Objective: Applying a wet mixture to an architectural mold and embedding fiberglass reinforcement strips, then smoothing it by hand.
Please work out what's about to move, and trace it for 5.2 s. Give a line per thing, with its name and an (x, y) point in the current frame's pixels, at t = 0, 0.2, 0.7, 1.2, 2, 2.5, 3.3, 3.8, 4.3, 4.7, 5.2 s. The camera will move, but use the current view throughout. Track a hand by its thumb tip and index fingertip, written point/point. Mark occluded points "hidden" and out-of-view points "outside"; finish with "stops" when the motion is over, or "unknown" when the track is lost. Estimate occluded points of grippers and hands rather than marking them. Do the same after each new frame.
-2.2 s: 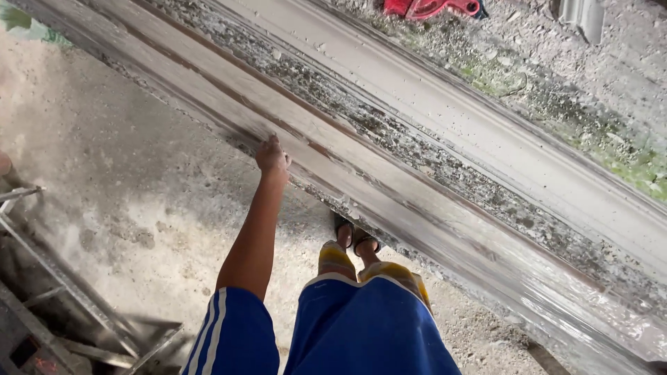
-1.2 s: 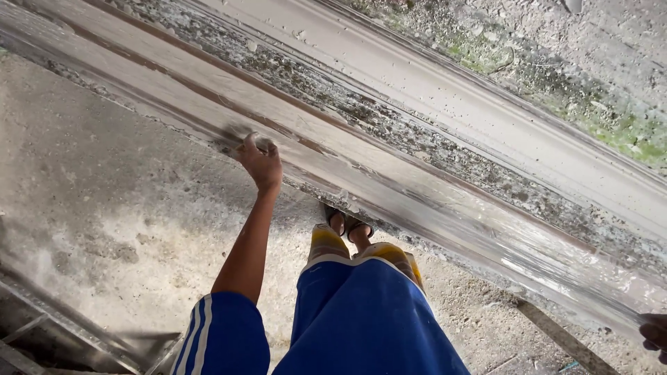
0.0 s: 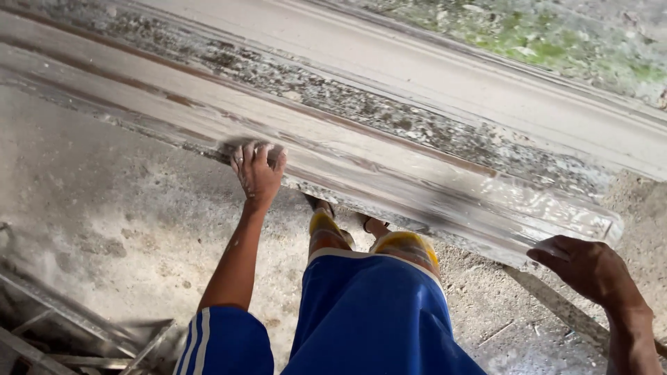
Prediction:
bundle of white fiberglass strands: (386, 194) (400, 196) (420, 201) (455, 212) (473, 218) (482, 219) (477, 211) (485, 213) (482, 213) (489, 213) hidden
left hand: (283, 151)/(269, 147) (307, 163)/(295, 158) (354, 179)/(344, 178) (410, 198)/(408, 196) (476, 229)/(474, 227) (510, 244)/(508, 241) (518, 248)/(533, 218) (516, 252)/(533, 230) (518, 269)/(536, 251) (524, 256)/(540, 240) (481, 251)/(495, 225)
right hand: (534, 258)/(534, 252) (550, 256)/(561, 250) (578, 262)/(577, 252) (586, 269)/(590, 259) (597, 280)/(615, 271) (601, 285)/(621, 277) (515, 260)/(550, 253) (533, 257)/(561, 236) (540, 265)/(572, 248) (557, 266)/(586, 255) (518, 265)/(553, 249)

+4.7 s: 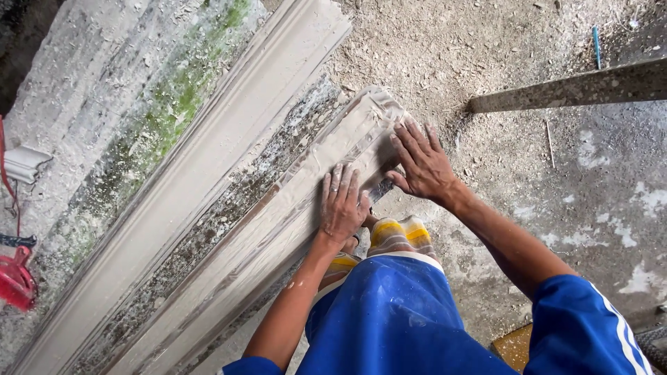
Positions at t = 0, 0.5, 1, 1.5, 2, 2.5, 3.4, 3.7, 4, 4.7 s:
left hand: (365, 193)/(358, 170) (345, 226)/(326, 202) (304, 268)/(277, 255) (267, 303)/(239, 299) outside outside outside outside outside outside
right hand: (384, 174)/(391, 137) (374, 200)/(375, 159) (319, 274)/(308, 238) (282, 302)/(265, 275) (210, 359)/(196, 328) outside outside outside outside outside

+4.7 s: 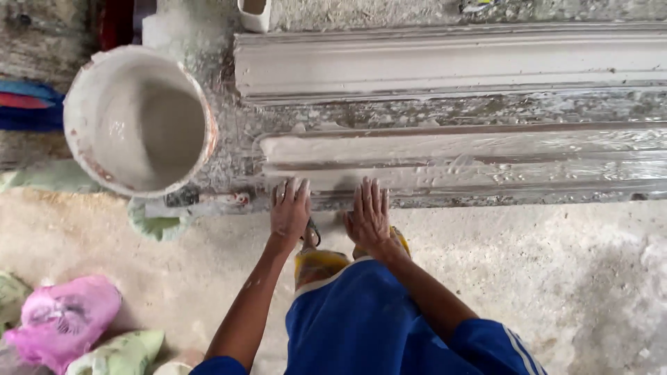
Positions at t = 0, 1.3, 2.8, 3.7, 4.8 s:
left hand: (308, 192)/(306, 178) (308, 177)/(303, 174) (305, 196)/(306, 186) (557, 164)/(535, 133) outside
right hand: (341, 211)/(356, 186) (321, 200)/(346, 179) (396, 219)/(415, 202) (573, 326)/(583, 336) outside

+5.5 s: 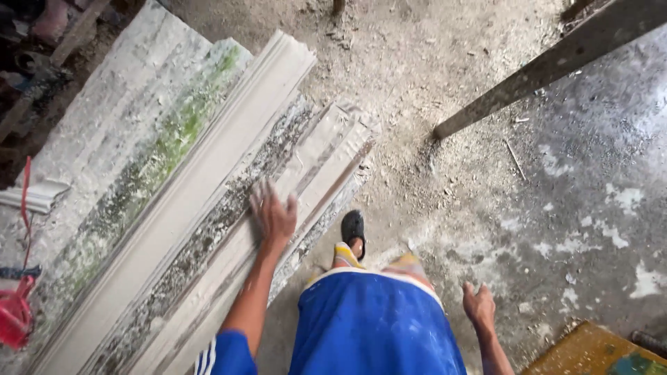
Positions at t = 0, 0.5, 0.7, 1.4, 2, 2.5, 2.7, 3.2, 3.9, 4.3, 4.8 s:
left hand: (291, 193)/(267, 177) (350, 145)/(326, 131) (347, 127)/(324, 113) (355, 112)/(345, 111) (370, 130)/(341, 109) (367, 119)/(364, 119) (346, 94)/(345, 109) (368, 124)/(365, 126) (355, 147)/(351, 153) (353, 146)/(339, 148) (340, 152)/(341, 145)
right hand: (466, 282)/(482, 287) (502, 220)/(515, 224) (516, 192)/(528, 196) (469, 133)/(474, 134) (430, 130)/(434, 121) (428, 125)/(433, 117) (427, 123)/(432, 114) (417, 128)/(423, 118) (368, 155)/(360, 133) (366, 155)/(358, 137) (362, 164)/(357, 138)

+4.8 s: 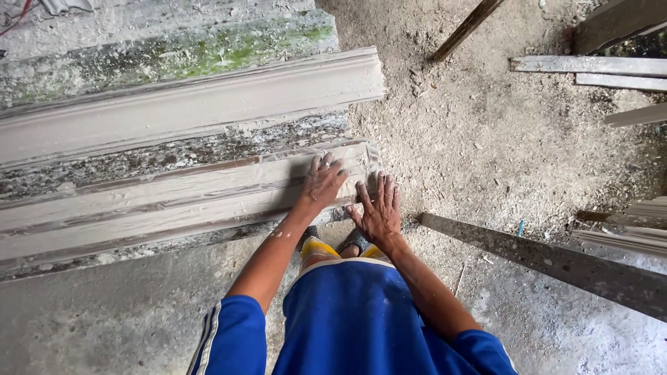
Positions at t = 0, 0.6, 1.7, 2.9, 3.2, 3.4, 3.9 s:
left hand: (339, 181)/(344, 177) (341, 158)/(332, 155) (268, 194)/(267, 200) (238, 349)/(220, 342) outside outside outside
right hand: (346, 207)/(360, 183) (341, 203)/(359, 177) (325, 218)/(339, 188) (291, 232)/(294, 200) (233, 245)/(232, 213) (180, 255)/(179, 224) (29, 284)/(34, 248)

